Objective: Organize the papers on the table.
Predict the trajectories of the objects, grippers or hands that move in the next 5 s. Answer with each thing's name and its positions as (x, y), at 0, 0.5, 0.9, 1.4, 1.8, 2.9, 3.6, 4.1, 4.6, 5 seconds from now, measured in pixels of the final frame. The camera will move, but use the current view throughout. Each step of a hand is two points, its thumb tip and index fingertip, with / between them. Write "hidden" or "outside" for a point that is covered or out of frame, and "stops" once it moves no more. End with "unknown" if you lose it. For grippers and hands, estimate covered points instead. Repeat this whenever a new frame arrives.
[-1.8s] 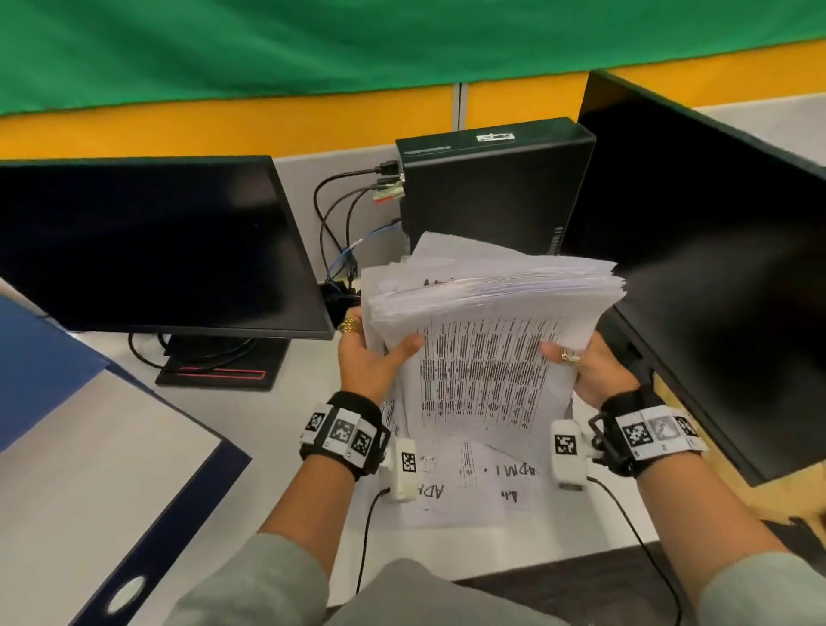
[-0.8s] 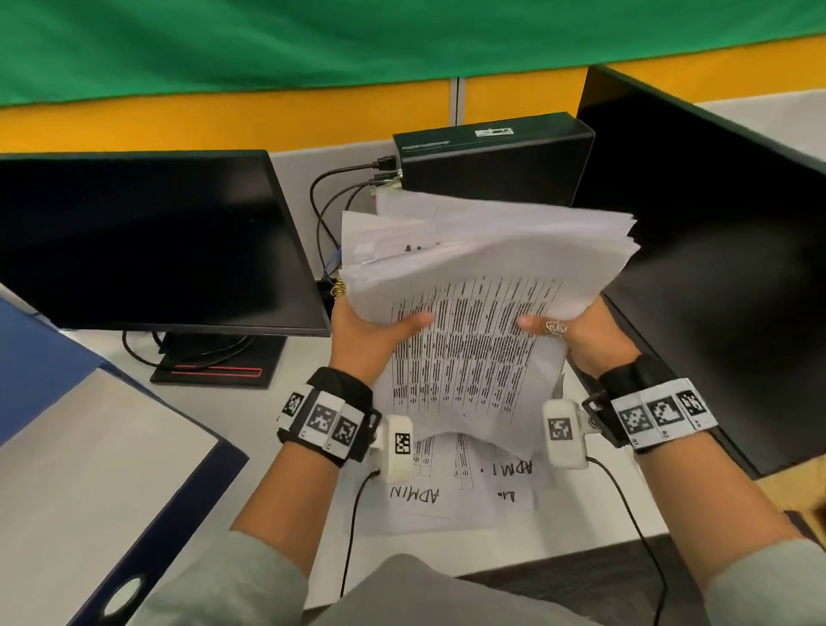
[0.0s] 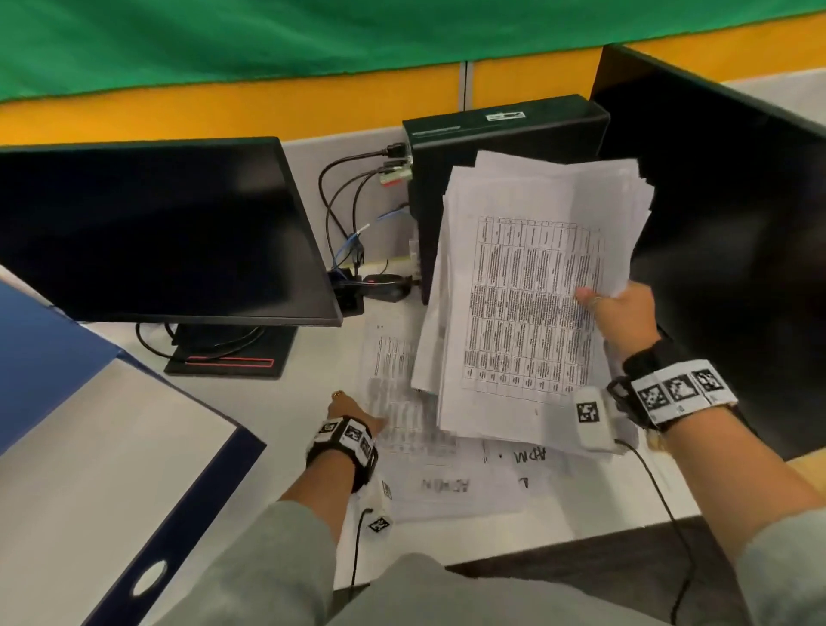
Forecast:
thick stack of printed papers: (532, 303) (552, 334) (565, 347) (511, 338) (466, 302) (465, 316) (449, 325) (456, 320) (458, 321) (444, 320)
loose sheets marked ADMIN: (432, 436) (443, 430) (455, 415) (391, 307) (339, 291) hidden hidden hidden hidden hidden
left hand: (387, 419)/(335, 398) (426, 408)/(395, 392) (445, 395)/(425, 388) (410, 355)/(413, 354) (358, 306)/(359, 297) (420, 326)/(402, 289) (415, 326)/(402, 285) (426, 319)/(413, 272) (401, 298)/(399, 273) (400, 305)/(390, 292)
right hand: (572, 290)/(586, 276) (601, 319)/(611, 307) (619, 327)/(625, 317) (560, 317)/(561, 310) (511, 295)/(521, 271) (562, 266)/(579, 227) (462, 279)/(465, 226) (454, 322)/(483, 213) (518, 281)/(607, 184) (491, 304)/(486, 286)

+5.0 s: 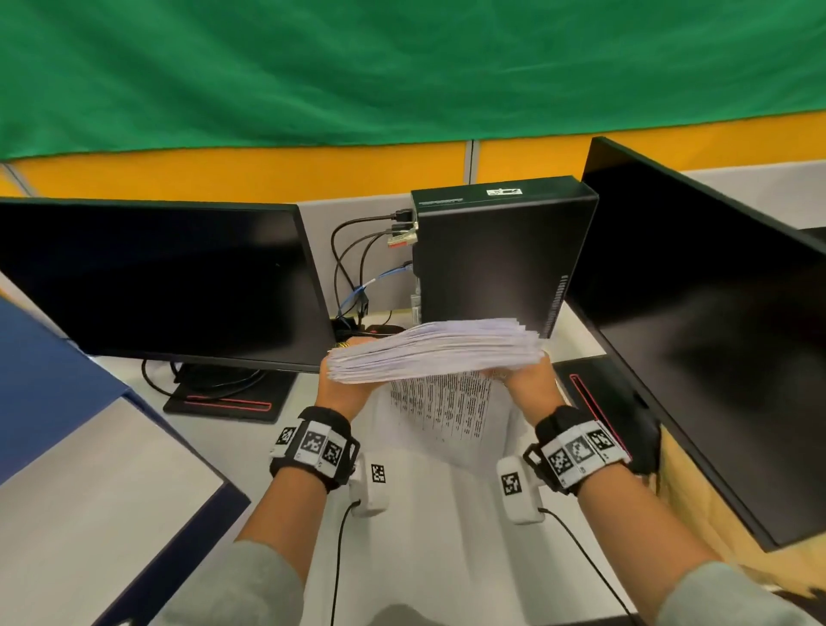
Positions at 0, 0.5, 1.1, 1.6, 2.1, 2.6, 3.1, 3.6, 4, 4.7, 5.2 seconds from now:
thick stack of printed papers: (439, 377) (462, 352) (454, 412) (466, 412) (457, 432) (462, 396) (455, 445) (456, 430) stops
left hand: (397, 359)/(389, 346) (450, 337)/(403, 263) (379, 389)/(366, 366) (379, 408)/(374, 383) (367, 425)/(363, 412) (363, 418)/(359, 408) (336, 422)/(345, 432) (355, 428)/(362, 411) (355, 424)/(363, 416) (376, 452)/(361, 417) (378, 452)/(364, 423)
right hand: (484, 364)/(480, 346) (471, 328)/(462, 326) (548, 386)/(576, 351) (542, 416)/(552, 358) (543, 413)/(540, 395) (537, 399)/(538, 367) (550, 422)/(542, 413) (541, 426)/(554, 370) (540, 426)/(550, 366) (522, 448)/(529, 417) (517, 435)/(523, 401)

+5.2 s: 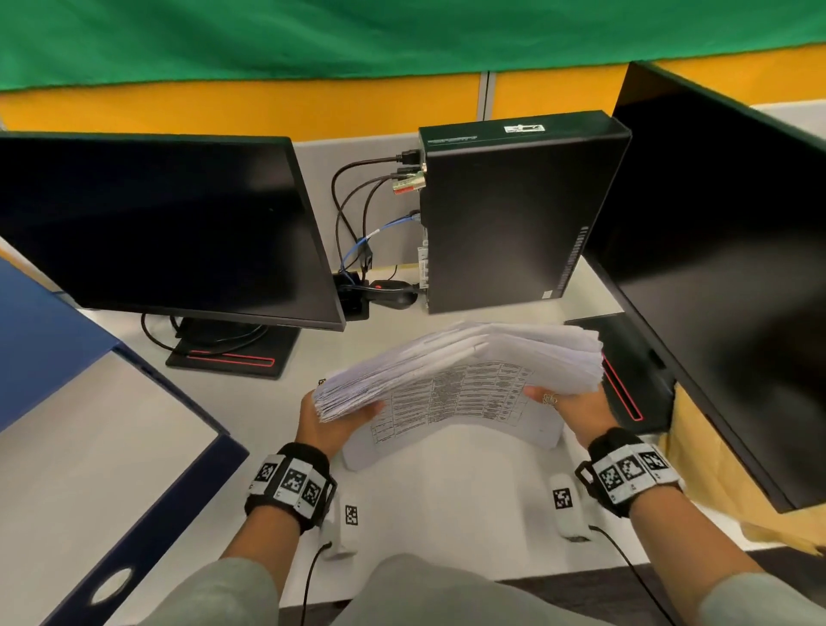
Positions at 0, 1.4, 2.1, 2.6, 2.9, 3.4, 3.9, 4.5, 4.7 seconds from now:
thick stack of printed papers: (460, 385) (456, 381) (449, 383) (461, 375) (471, 340) (444, 367) (439, 373) (436, 366) (445, 360)
left hand: (383, 409)/(368, 380) (494, 401)/(513, 371) (511, 408)/(516, 387) (493, 358)/(473, 335) (421, 319)/(407, 293) (394, 357)/(373, 319) (387, 374)/(373, 340) (379, 367)/(368, 338) (398, 366)/(383, 333)
right hand: (527, 394)/(535, 360) (545, 384)/(540, 368) (531, 407)/(537, 378) (521, 376)/(524, 356) (567, 327)/(564, 293) (525, 368)/(528, 304) (561, 315)/(558, 303) (612, 326)/(599, 225) (487, 391)/(507, 314)

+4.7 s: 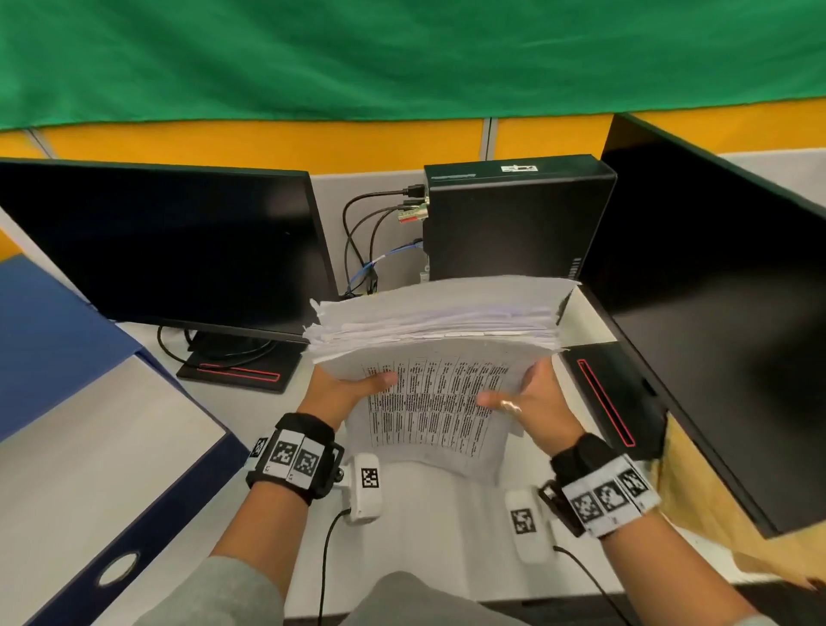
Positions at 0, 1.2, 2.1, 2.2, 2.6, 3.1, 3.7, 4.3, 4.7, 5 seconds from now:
thick stack of printed papers: (439, 374) (451, 334) (486, 339) (423, 336) (460, 338) (454, 349) (457, 348) (458, 351) stops
left hand: (395, 378)/(383, 347) (396, 350)/(367, 322) (510, 330)/(497, 247) (533, 332)/(514, 236) (519, 319)/(521, 241) (414, 347)/(337, 276) (382, 329)/(319, 301) (396, 332)/(364, 322) (420, 333)/(401, 309) (406, 323)/(399, 293)
right hand: (475, 402)/(498, 334) (507, 324)/(501, 294) (487, 349)/(494, 321) (497, 338)/(502, 320) (495, 344)/(502, 317) (492, 341)/(490, 317) (507, 315)/(508, 285) (514, 326)/(514, 294) (509, 346)/(504, 299) (506, 344)/(506, 297)

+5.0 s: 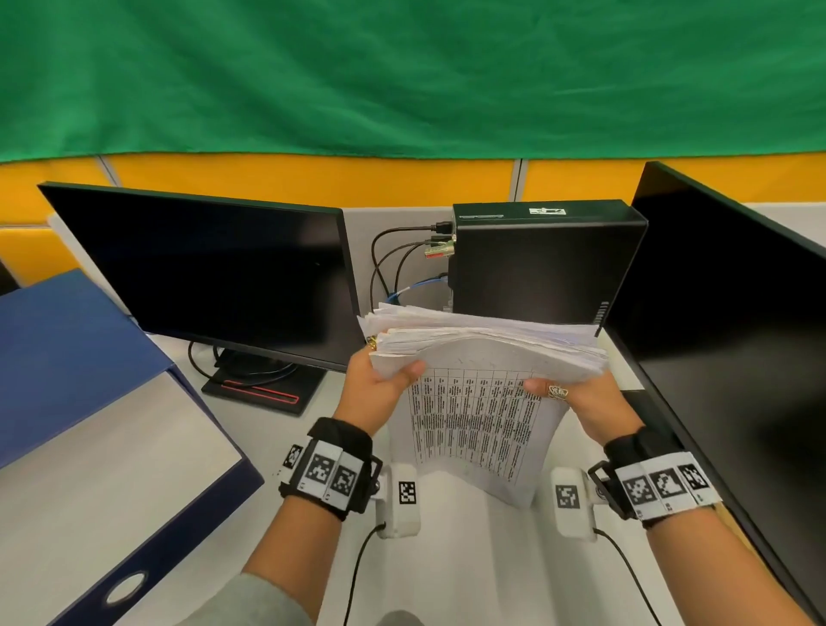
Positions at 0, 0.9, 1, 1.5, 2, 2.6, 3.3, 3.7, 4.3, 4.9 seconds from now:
thick stack of printed papers: (480, 398) (480, 377) (482, 360) (481, 384) (478, 383) (481, 383) (481, 397) stops
left hand: (425, 361)/(420, 330) (434, 334)/(420, 313) (435, 336)/(415, 308) (438, 382)/(428, 339) (441, 388)/(429, 339) (449, 380)/(417, 333) (426, 335)/(415, 327) (454, 370)/(420, 329) (429, 368)/(377, 323) (428, 367)/(367, 320)
right hand: (525, 390)/(527, 341) (515, 339)/(523, 311) (527, 334)/(531, 296) (553, 317)/(569, 307) (558, 298)/(559, 305) (511, 385)/(520, 341) (517, 386)/(517, 347) (509, 379)/(519, 347) (513, 383)/(513, 348) (527, 392)/(517, 355)

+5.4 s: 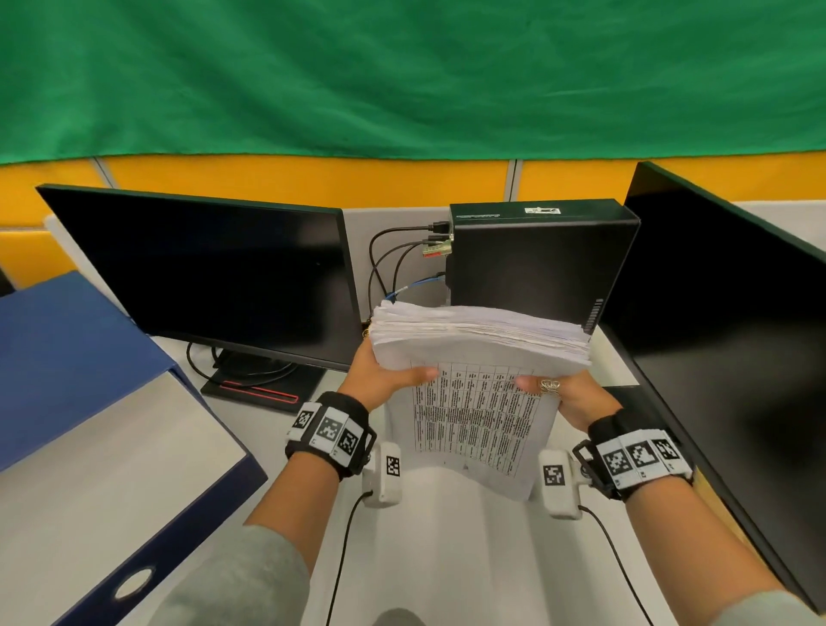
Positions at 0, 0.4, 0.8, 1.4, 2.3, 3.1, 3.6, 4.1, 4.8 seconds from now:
thick stack of printed papers: (475, 394) (479, 393) (477, 403) (471, 385) (466, 453) (481, 445) (487, 452) (487, 461) (487, 419)
left hand: (435, 373)/(412, 328) (438, 378)/(411, 343) (442, 453)/(414, 410) (450, 386)/(370, 317) (384, 390)/(378, 374) (409, 435)/(397, 405) (365, 424)/(362, 417) (388, 438)/(382, 417) (447, 426)/(346, 349)
right hand: (522, 385)/(506, 346) (517, 385)/(525, 349) (496, 422)/(508, 391) (501, 403)/(515, 384) (567, 448)/(580, 418) (555, 439)/(561, 408) (583, 452)/(568, 428) (563, 452)/(567, 424) (546, 367)/(573, 396)

